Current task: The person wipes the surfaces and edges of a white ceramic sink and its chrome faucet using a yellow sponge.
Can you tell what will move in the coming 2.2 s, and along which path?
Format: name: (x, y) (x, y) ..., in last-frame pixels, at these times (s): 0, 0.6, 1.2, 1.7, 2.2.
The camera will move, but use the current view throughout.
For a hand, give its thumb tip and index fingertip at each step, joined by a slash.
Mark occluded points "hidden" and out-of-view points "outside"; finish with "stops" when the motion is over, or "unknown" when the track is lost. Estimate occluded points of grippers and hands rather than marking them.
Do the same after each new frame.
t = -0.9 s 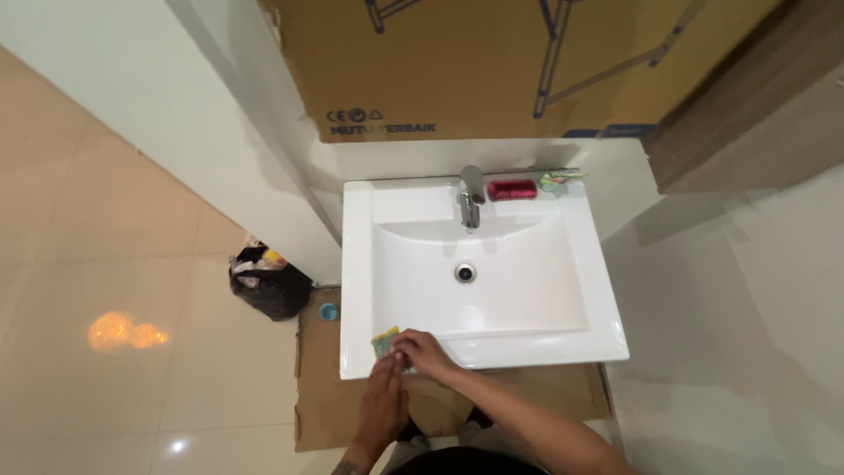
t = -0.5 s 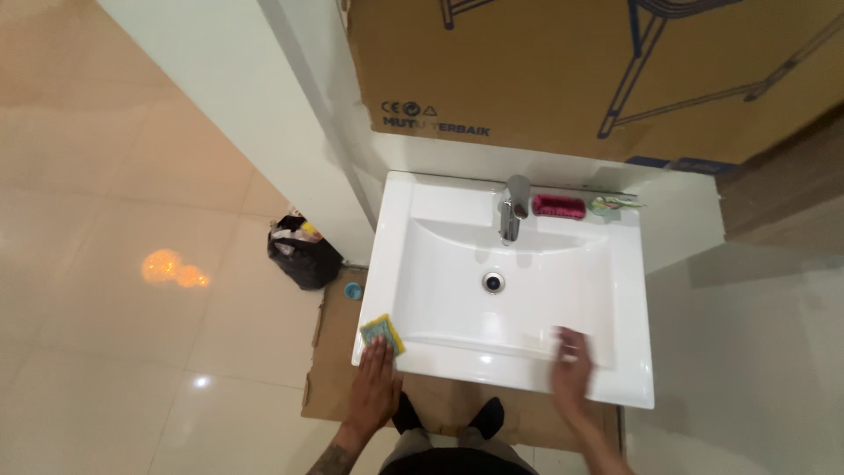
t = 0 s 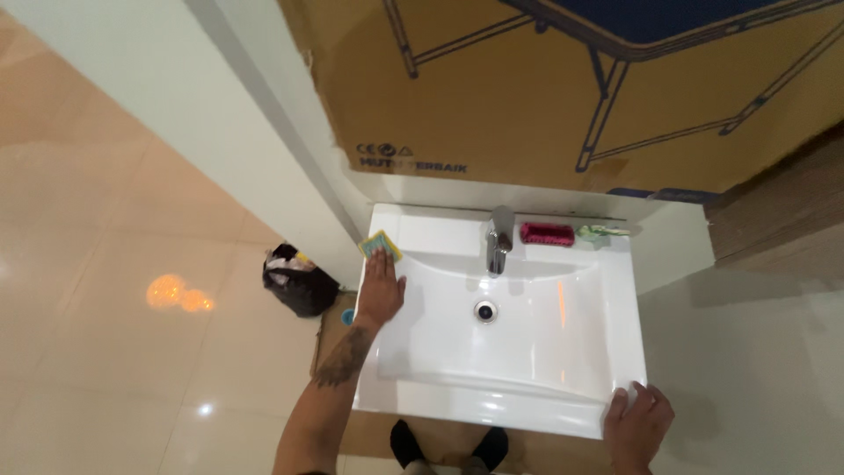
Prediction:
yellow and green sponge: (380, 248) (467, 228) (382, 232) (360, 357) (518, 404)
left hand: (404, 278)/(388, 254) (475, 265)/(469, 246) (403, 260)/(386, 236) (383, 400)/(363, 364) (519, 469)/(518, 412)

